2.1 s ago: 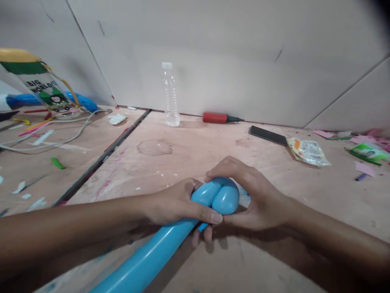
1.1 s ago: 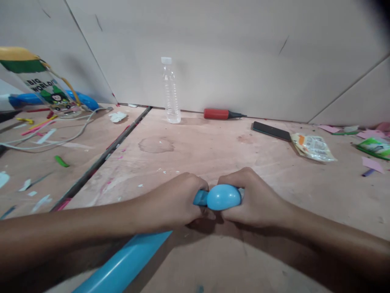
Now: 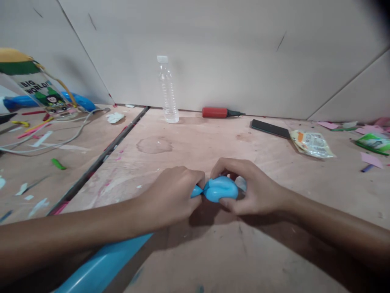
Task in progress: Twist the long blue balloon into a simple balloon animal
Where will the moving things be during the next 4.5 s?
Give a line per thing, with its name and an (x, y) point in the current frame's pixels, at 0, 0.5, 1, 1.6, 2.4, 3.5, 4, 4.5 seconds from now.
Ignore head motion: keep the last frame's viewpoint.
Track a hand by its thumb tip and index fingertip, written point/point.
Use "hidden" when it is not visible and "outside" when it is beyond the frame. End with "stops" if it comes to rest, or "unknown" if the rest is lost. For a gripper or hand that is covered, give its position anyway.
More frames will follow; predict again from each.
long light-blue twisting balloon: (134, 244) (115, 267) (144, 230) (155, 230) (162, 227) (163, 226) (161, 228) (164, 229)
left hand: (192, 195)/(197, 200) (190, 193)/(192, 190) (195, 196)/(200, 199) (218, 203)/(207, 204) (221, 199)/(208, 206) (212, 194)/(200, 204) (211, 202)/(197, 215) (221, 187)/(204, 202)
right hand: (226, 202)/(215, 185) (212, 185)/(220, 194) (217, 205)/(200, 192) (219, 193)/(213, 182) (223, 190)/(219, 187) (236, 190)/(218, 191) (232, 194)/(216, 199) (229, 187)/(217, 158)

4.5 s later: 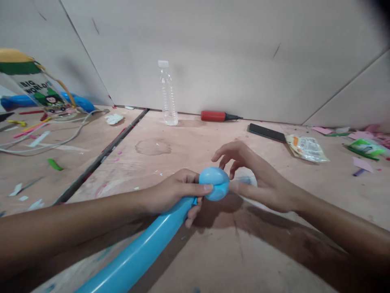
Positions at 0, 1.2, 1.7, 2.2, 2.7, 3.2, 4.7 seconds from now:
long light-blue twisting balloon: (161, 230) (168, 233) (170, 235) (171, 237) (172, 236) (170, 234) (174, 233)
left hand: (218, 189)/(202, 203) (221, 180)/(215, 193) (215, 177)/(216, 180) (210, 172)/(214, 181) (220, 185)/(218, 188) (216, 182)/(213, 185) (218, 179)/(210, 183)
right hand: (226, 189)/(215, 161) (214, 201)/(224, 209) (207, 193)/(217, 210) (222, 192)/(231, 199) (220, 194)/(216, 206) (216, 194)/(207, 184) (212, 188)/(214, 187)

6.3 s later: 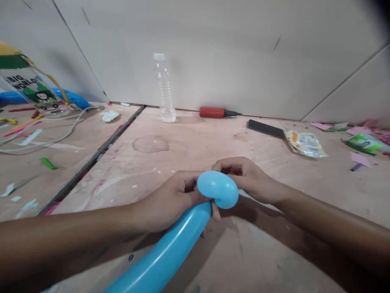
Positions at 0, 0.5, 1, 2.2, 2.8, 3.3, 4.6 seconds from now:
long light-blue twisting balloon: (182, 237) (177, 229) (176, 227) (175, 230) (191, 232) (189, 217) (177, 220)
left hand: (224, 190)/(219, 196) (219, 179)/(202, 184) (214, 176)/(210, 187) (213, 173)/(209, 179) (219, 179)/(213, 181) (213, 196)/(218, 174) (216, 178)/(219, 181)
right hand: (213, 178)/(215, 184) (212, 170)/(207, 168) (217, 173)/(211, 156) (216, 186)/(216, 193) (222, 175)/(218, 153) (221, 165)/(215, 156) (226, 176)/(217, 168)

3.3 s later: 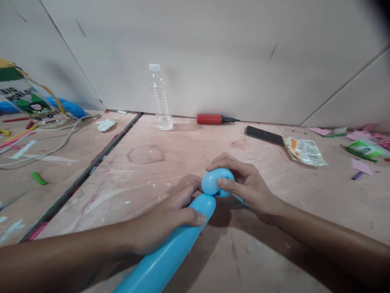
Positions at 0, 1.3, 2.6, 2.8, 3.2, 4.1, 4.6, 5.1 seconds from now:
long light-blue twisting balloon: (182, 241) (170, 243) (169, 249) (168, 247) (168, 247) (168, 248) (171, 248) (172, 235)
left hand: (208, 216)/(214, 188) (210, 196)/(214, 197) (211, 211)/(214, 206) (211, 209)/(215, 201) (210, 208)/(218, 196) (210, 190)/(203, 200) (206, 189)/(199, 198) (196, 184)/(194, 170)
right hand: (216, 182)/(209, 173) (222, 191)/(212, 183) (216, 202)/(214, 207) (217, 193)/(226, 204) (217, 197)/(207, 188) (212, 195)/(210, 201) (209, 202)/(210, 210) (211, 189)/(209, 195)

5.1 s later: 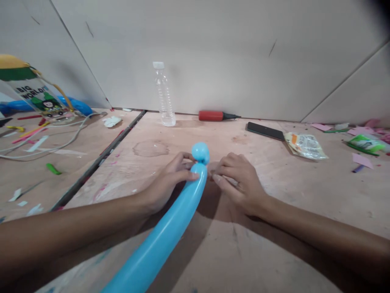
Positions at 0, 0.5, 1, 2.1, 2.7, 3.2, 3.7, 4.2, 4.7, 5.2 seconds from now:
long light-blue twisting balloon: (177, 218) (214, 138) (204, 169) (203, 172) (207, 167) (213, 163) (215, 162) (210, 166) (215, 163) (209, 160)
left hand: (199, 172)/(197, 161) (175, 125)/(176, 132) (194, 171)/(198, 163) (192, 176)/(188, 174) (197, 176)/(187, 166) (198, 176)/(193, 161) (189, 176)/(197, 159) (198, 174)/(196, 167) (193, 164)/(192, 161) (194, 168)/(192, 160)
right hand: (213, 177)/(211, 184) (219, 161)/(214, 142) (201, 176)/(205, 168) (204, 179)/(209, 175) (209, 177)/(215, 166) (219, 169)/(221, 163) (214, 169)/(211, 157) (208, 170)/(214, 170) (209, 170)/(213, 160) (218, 163)/(217, 164)

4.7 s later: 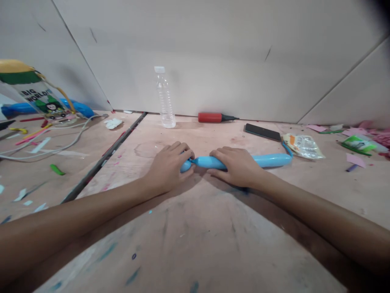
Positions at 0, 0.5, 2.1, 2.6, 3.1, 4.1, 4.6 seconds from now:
long light-blue twisting balloon: (214, 163) (209, 161) (214, 160) (204, 180) (169, 198) (165, 203) (163, 208)
left hand: (193, 165)/(192, 162) (194, 168)/(192, 160) (174, 136)/(196, 146) (198, 192)/(193, 188) unknown
right hand: (208, 170)/(212, 160) (217, 163)/(216, 165) (226, 156)/(218, 145) (219, 171)/(216, 158) (221, 192)/(214, 186) (222, 183)/(197, 168) (218, 198)/(199, 169)

